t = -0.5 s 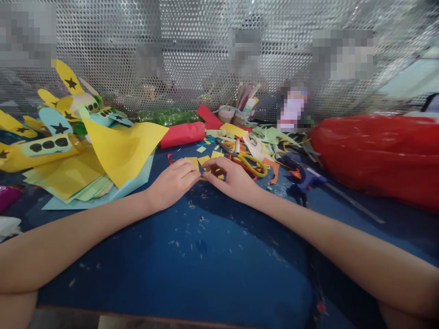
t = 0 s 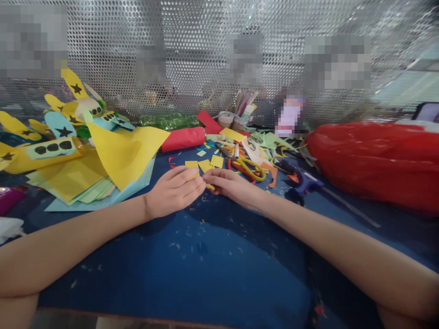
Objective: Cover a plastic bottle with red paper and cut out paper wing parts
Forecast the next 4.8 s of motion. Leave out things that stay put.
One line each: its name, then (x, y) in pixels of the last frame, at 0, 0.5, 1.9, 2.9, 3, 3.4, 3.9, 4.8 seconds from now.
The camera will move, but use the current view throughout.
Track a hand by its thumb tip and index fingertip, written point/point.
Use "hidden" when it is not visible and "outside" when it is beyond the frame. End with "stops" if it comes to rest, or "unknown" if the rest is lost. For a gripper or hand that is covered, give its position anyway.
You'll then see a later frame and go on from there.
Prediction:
small folded yellow paper piece: (208, 186) (207, 186) (197, 173) stops
left hand: (199, 184)/(205, 184) (199, 187)/(205, 188) (194, 170)/(194, 169) (195, 174)/(197, 172) (197, 175)/(197, 172) (196, 176)/(196, 173) (195, 177)/(194, 173) (197, 177)/(197, 176)
right hand: (200, 179)/(203, 184) (205, 184)/(202, 183) (200, 181)/(198, 176) (199, 184)/(198, 179) (199, 185)/(199, 180) (198, 186)/(199, 182) (197, 183)/(199, 183) (196, 187)/(200, 186)

